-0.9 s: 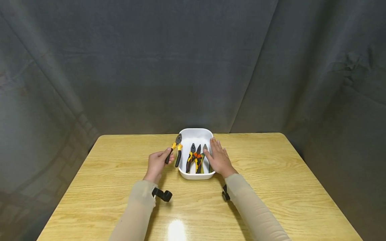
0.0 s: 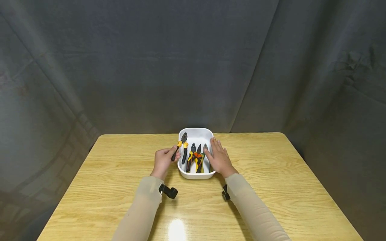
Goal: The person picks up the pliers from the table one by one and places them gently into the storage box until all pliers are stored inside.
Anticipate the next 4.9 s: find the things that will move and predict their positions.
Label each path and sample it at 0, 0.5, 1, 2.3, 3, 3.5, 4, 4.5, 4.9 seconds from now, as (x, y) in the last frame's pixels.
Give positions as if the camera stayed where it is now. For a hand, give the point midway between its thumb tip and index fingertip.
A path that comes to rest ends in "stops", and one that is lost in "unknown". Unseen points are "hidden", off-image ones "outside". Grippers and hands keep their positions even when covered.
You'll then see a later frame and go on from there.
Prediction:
yellow and black cutting pliers: (182, 145) (184, 145) (185, 146) (187, 149) stops
left hand: (179, 150) (180, 150) (182, 149) (185, 152) (186, 154) (186, 154) (186, 154) (187, 154) (188, 152)

